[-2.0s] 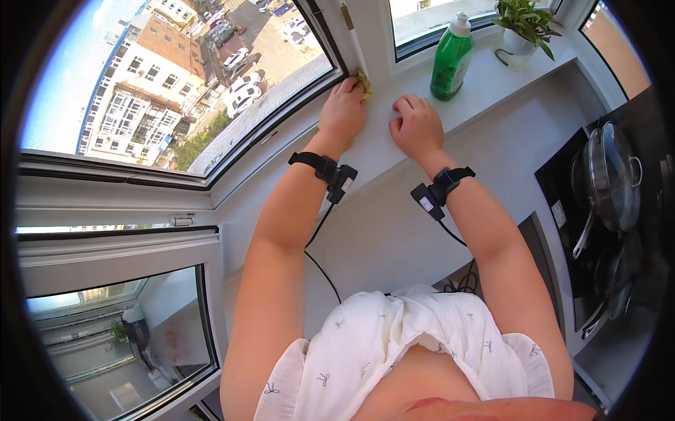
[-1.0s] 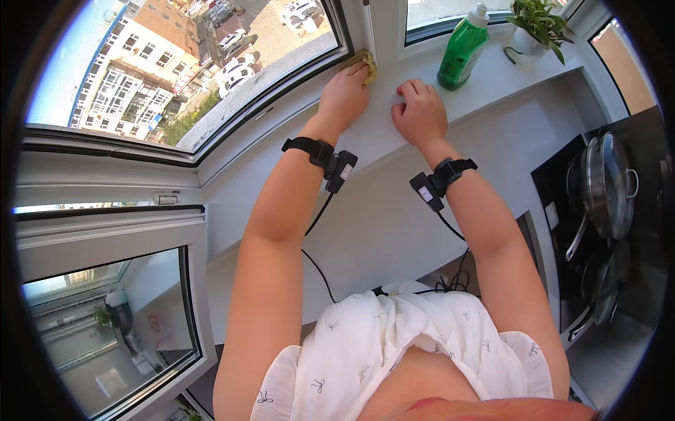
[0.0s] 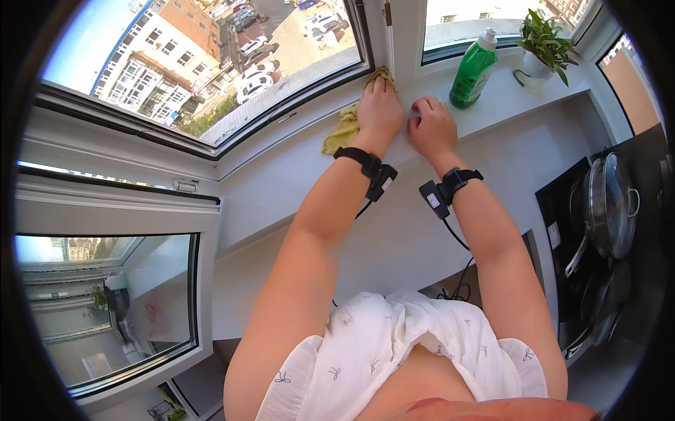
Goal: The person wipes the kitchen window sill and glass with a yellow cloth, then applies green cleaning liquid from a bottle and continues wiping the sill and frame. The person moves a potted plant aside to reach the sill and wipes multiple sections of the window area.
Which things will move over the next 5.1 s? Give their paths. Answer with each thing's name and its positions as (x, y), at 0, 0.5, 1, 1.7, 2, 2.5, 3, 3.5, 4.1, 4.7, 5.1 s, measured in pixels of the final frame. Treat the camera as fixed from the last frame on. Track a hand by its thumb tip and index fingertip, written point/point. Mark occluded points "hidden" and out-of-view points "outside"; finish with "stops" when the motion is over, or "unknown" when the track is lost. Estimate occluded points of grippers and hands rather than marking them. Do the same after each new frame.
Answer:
yellow cloth: (349, 122) (236, 164) (351, 115) (251, 169) (321, 134) (311, 143) (296, 143) hidden hidden hidden (375, 107)
left hand: (385, 99)/(380, 87) (250, 168)/(240, 161) (391, 107)/(386, 86) (289, 150)/(273, 139) (375, 128)/(372, 116) (367, 142)/(364, 133) (361, 98)/(357, 93) (375, 93)/(376, 92) (380, 88)/(380, 88) stops

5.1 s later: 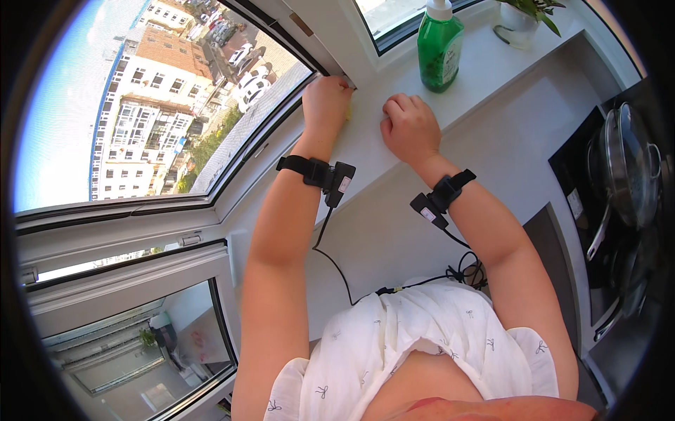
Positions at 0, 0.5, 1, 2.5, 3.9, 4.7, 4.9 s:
yellow cloth: (348, 112) (314, 161) (311, 177) (284, 152) (283, 159) (309, 147) (305, 145)
left hand: (351, 89)/(347, 86) (312, 127)/(314, 126) (297, 152)/(298, 149) (292, 161)/(274, 150) (284, 147)/(285, 133) (300, 138)/(304, 127) (301, 146)/(304, 135)

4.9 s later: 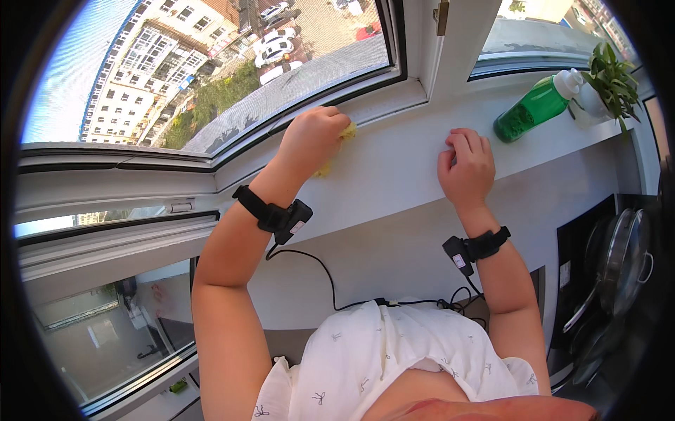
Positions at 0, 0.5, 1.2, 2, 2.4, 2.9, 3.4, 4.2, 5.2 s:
yellow cloth: (344, 137) (280, 140) (266, 164) (254, 185) (264, 176) (276, 170) (268, 177) (257, 186) (254, 189)
left hand: (339, 137)/(347, 126) (326, 143)/(329, 143) (253, 181)/(254, 180) (247, 184)/(245, 176) (306, 160)/(304, 159) (318, 158)/(319, 153) (241, 186)/(241, 184) (247, 182)/(243, 174) (243, 171)/(243, 167)
right hand: (453, 150)/(450, 144) (453, 151)/(450, 146) (457, 147)/(452, 143) (462, 147)/(454, 141) (464, 146)/(456, 140) (465, 142)/(458, 137) stops

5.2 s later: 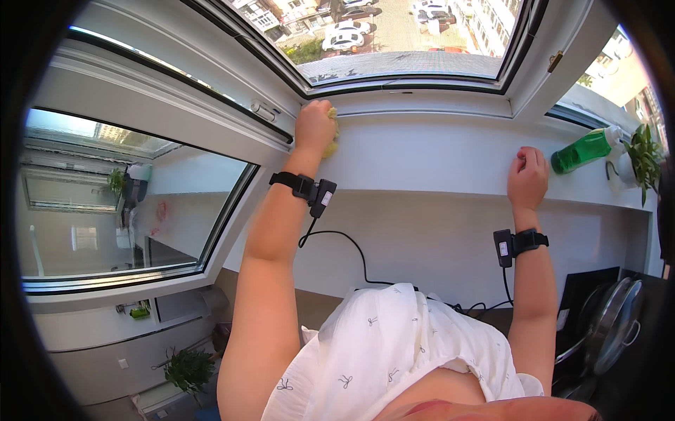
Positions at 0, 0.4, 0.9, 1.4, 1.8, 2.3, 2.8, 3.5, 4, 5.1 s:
yellow cloth: (332, 134) (349, 124) (329, 133) (358, 135) (345, 131) (333, 130) (304, 140) (317, 143) (338, 140) (432, 126)
left hand: (329, 113)/(330, 110) (348, 111)/(349, 108) (373, 109)/(372, 103) (353, 110)/(351, 108) (390, 108)/(393, 102) (377, 110)/(379, 107) (342, 110)/(344, 106) (303, 126)/(303, 122) (377, 119)/(378, 113) (438, 117)/(435, 113)

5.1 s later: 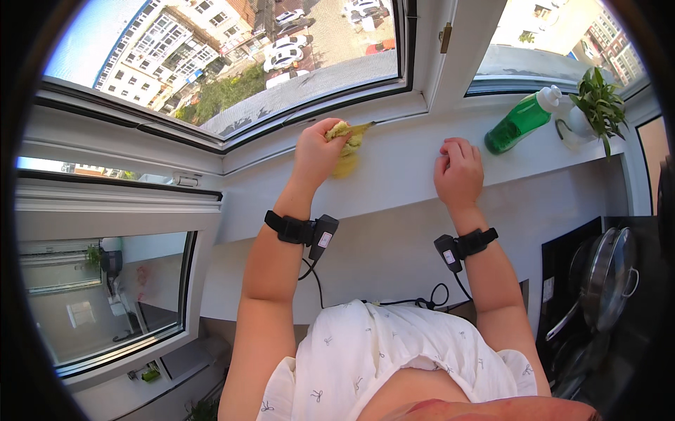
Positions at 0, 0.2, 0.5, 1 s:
yellow cloth: (346, 145) (304, 150) (290, 183) (315, 193)
left hand: (349, 135)/(346, 131) (304, 128)/(307, 124) (253, 160)/(271, 145) (266, 199)/(263, 188)
right hand: (447, 156)/(445, 152) (448, 155)/(446, 151) (394, 169)/(393, 154) (355, 155)/(347, 156)

